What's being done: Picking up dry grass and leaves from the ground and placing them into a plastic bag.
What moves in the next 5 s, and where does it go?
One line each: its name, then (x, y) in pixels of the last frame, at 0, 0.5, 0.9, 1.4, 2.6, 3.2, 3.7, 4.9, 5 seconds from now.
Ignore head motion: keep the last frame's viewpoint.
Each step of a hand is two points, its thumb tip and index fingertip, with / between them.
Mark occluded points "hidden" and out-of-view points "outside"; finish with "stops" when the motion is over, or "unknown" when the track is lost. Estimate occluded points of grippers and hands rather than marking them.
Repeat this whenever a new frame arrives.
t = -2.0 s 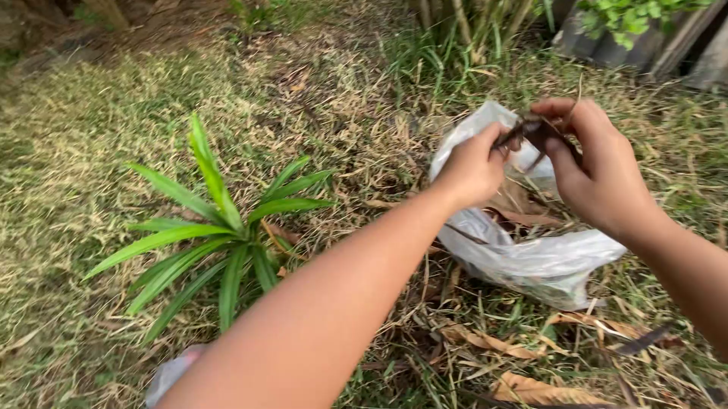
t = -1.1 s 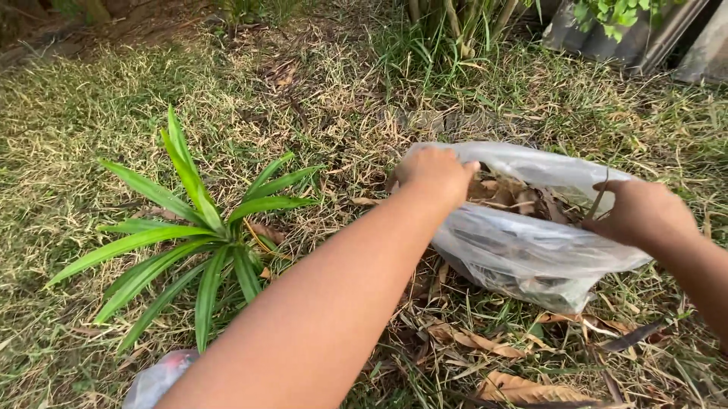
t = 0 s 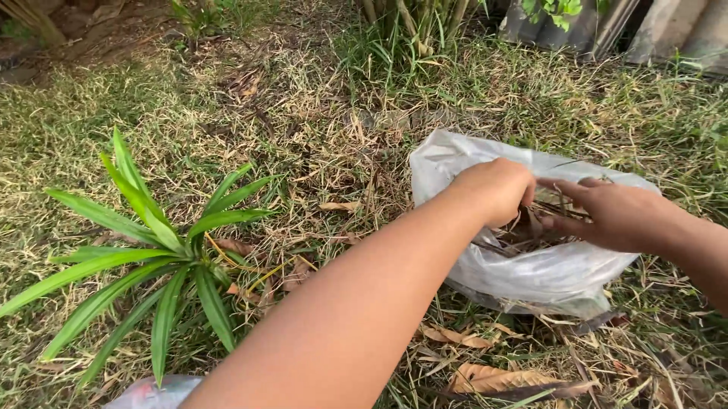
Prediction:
dark brown and cream dry leaf: hidden hidden hidden (371, 145) (339, 90) (307, 61) (304, 55) (513, 203) (529, 215)
tangle of long dry grass: hidden hidden hidden hidden (347, 146) (308, 112) (326, 129) (347, 108) (357, 110)
left hand: (511, 207)/(524, 202) (524, 87)/(528, 93) (337, 132)/(330, 134) (348, 184)/(340, 178) (332, 118)/(353, 129) (311, 113)/(342, 106) (328, 138)/(319, 129) (343, 122)/(340, 139) (355, 124)/(340, 139)
right hand: (547, 226)/(543, 177) (554, 208)/(553, 161) (421, 90)/(439, 68) (361, 179)/(385, 158) (339, 114)/(344, 108) (300, 68)/(308, 71) (299, 63)/(311, 67) (530, 202)/(523, 200) (546, 219)/(543, 214)

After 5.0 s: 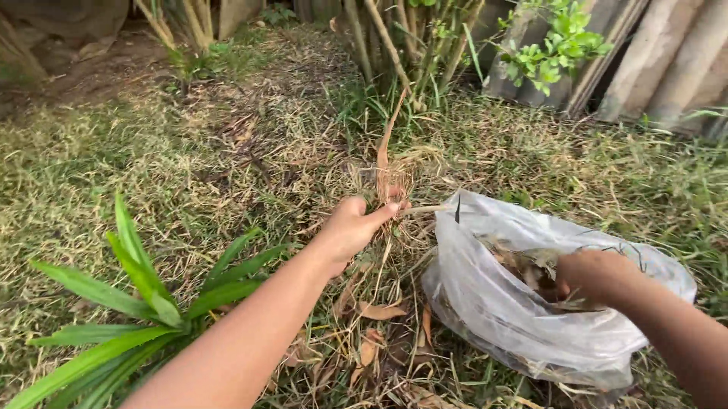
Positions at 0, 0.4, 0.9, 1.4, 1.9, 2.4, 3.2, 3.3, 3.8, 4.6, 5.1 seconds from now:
tangle of long dry grass: (392, 187) (406, 190) (399, 200) (439, 159) (471, 118) (495, 89) (459, 137) (463, 133) (465, 121) (407, 157) (402, 167)
left hand: (394, 205)/(370, 212) (417, 208)/(392, 208) (403, 217)/(389, 220) (415, 253)/(411, 237) (385, 225)/(383, 238) (366, 205)/(370, 191) (419, 256)/(418, 264) (403, 243)/(409, 250) (447, 287)/(457, 251) (366, 199)/(372, 195) (357, 177)/(371, 170)
right hand: (571, 296)/(566, 289) (522, 229)/(523, 212) (426, 211)/(418, 202) (476, 154)/(467, 148) unknown

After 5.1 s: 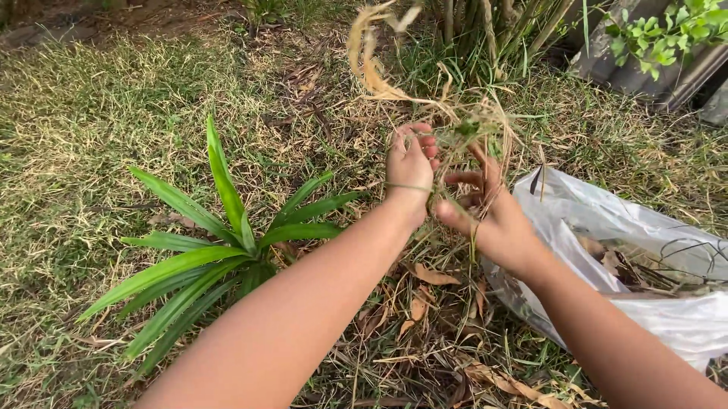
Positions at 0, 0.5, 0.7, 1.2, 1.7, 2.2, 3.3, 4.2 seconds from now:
white plastic bag: (614, 267) (614, 267) (614, 267) (614, 267) (614, 267) (614, 267) (614, 267) (620, 233)
tangle of long dry grass: (466, 131) (635, 65) outside (590, 232) (557, 267) (571, 265) (584, 241) (584, 241)
left hand: (416, 137)/(432, 131) (473, 125)/(483, 141) (566, 101)/(581, 110) (561, 229)/(540, 233) (519, 235)/(520, 195) (535, 251)/(614, 207) (536, 268)/(528, 237) (553, 185)/(528, 143)
right hand: (435, 217)/(471, 142) (648, 60)/(616, 63) outside (605, 232)/(582, 225) (597, 288)/(597, 283) (623, 259)/(623, 251) (624, 258)/(610, 233) (661, 189)/(686, 153)

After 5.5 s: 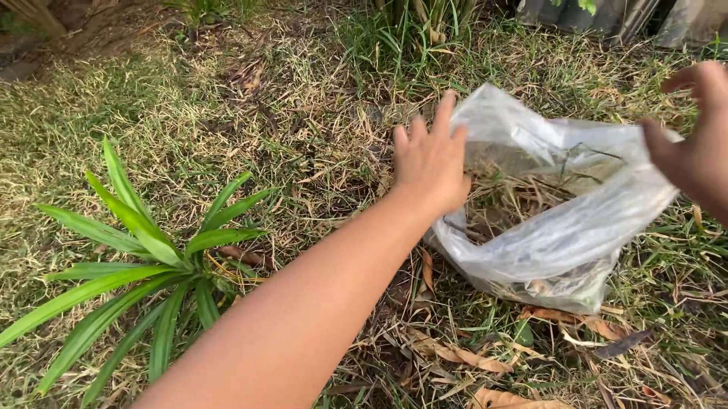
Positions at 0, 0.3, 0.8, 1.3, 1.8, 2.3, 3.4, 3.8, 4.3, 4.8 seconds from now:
white plastic bag: (540, 210) (522, 218) (544, 212) (541, 215) (539, 210) (513, 215) stops
long orange-brown dry leaf: hidden hidden hidden hidden hidden hidden (336, 195) (310, 151) (274, 99) (289, 7)
handful of grass stalks and leaves: hidden hidden hidden hidden hidden hidden (354, 175) (306, 112) (263, 42) outside
left hand: (449, 173)/(447, 135) (467, 253)/(496, 189) (481, 273)/(529, 203) (479, 171)/(487, 152) (427, 219)/(464, 153) (335, 196)/(335, 177) (337, 206)/(324, 160) (329, 173)/(328, 159) (300, 126)/(304, 123) (358, 91)/(376, 77)
right hand: (647, 117)/(670, 92) (585, 225)/(575, 180) (575, 208)/(540, 176) (585, 159)/(573, 136) (602, 233)/(591, 148) (373, 147)/(379, 130) (366, 190)/(363, 167) (330, 139)/(325, 97) (303, 69)/(300, 52) outside

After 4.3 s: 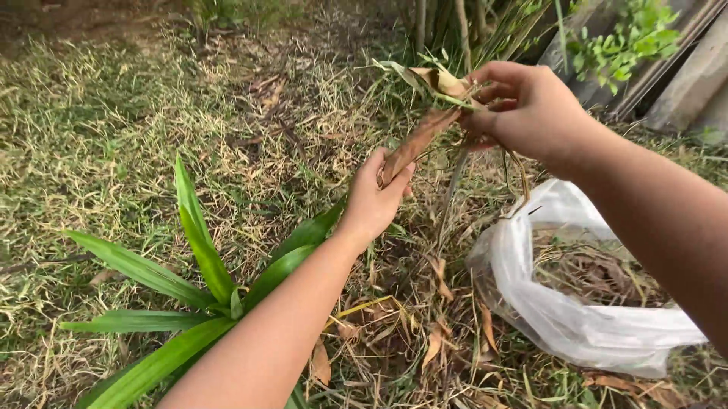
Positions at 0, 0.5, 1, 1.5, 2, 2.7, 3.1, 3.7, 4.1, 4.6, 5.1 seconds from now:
long orange-brown dry leaf: (415, 142) (614, 77) (711, 62) (620, 183) (567, 241) (555, 245) stops
handful of grass stalks and leaves: (446, 86) outside outside (639, 271) (606, 272) (631, 284) stops
small curled tan leaf with grass: hidden hidden hidden hidden hidden hidden hidden hidden (429, 291) (447, 215) (570, 177)
left hand: (412, 169)/(408, 165) (616, 171)/(584, 150) (678, 153)/(638, 129) (592, 211)/(584, 208) (530, 261)/(540, 245) (560, 249)/(569, 215) (492, 195)/(490, 184) (405, 261)/(406, 247) (418, 286)/(412, 269) (435, 204)/(426, 208) (541, 165)/(519, 161)
right hand: (465, 118)/(460, 100) (673, 20)/outside outside (629, 264)/(612, 245) (619, 279)/(610, 250) (636, 246)/(628, 213) (669, 219)/(619, 168) (438, 272)/(428, 255) (435, 304)/(437, 263) (457, 226)/(448, 203) (573, 179)/(558, 161)

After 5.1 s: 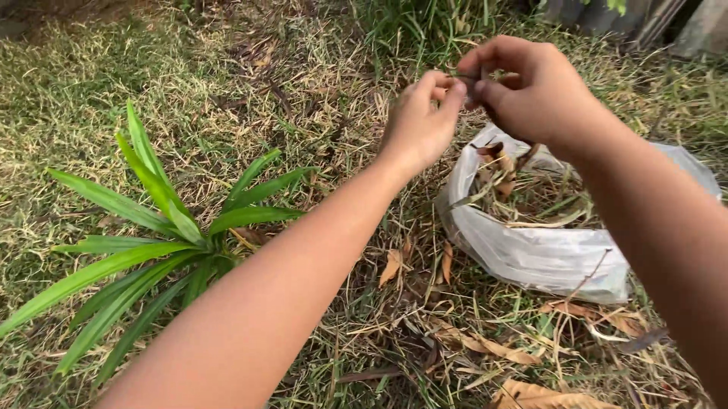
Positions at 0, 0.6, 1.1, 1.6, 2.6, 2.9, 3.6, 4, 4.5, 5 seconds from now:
small curled tan leaf with grass: (472, 85) (578, 214) (532, 219) (532, 219) (532, 219) (532, 219) hidden hidden hidden hidden
broad orange-brown dry leaf: (391, 266) (391, 266) (391, 266) (391, 266) (420, 106) (522, 33) (543, 200) (521, 197) stops
cluster of brown dry leaves: (310, 277) (310, 277) (310, 277) (310, 277) (310, 277) (310, 277) (310, 277) (310, 277) (316, 263) (330, 232)
left hand: (459, 81)/(449, 82) (540, 190)/(544, 166) (494, 133)/(496, 119) (372, 218)/(369, 204) (405, 130)/(404, 108) (481, 117)/(477, 86) (500, 174)/(516, 161) (363, 168)/(359, 159) (326, 239)/(316, 222) (325, 211)/(323, 203)
right hand: (476, 87)/(462, 71) (560, 198)/(552, 195) (550, 126)/(556, 122) (391, 244)/(370, 217) (413, 136)/(425, 130) (484, 74)/(487, 63) (551, 208)/(539, 189) (468, 112)/(469, 97) (343, 262)/(334, 232) (350, 225)/(338, 212)

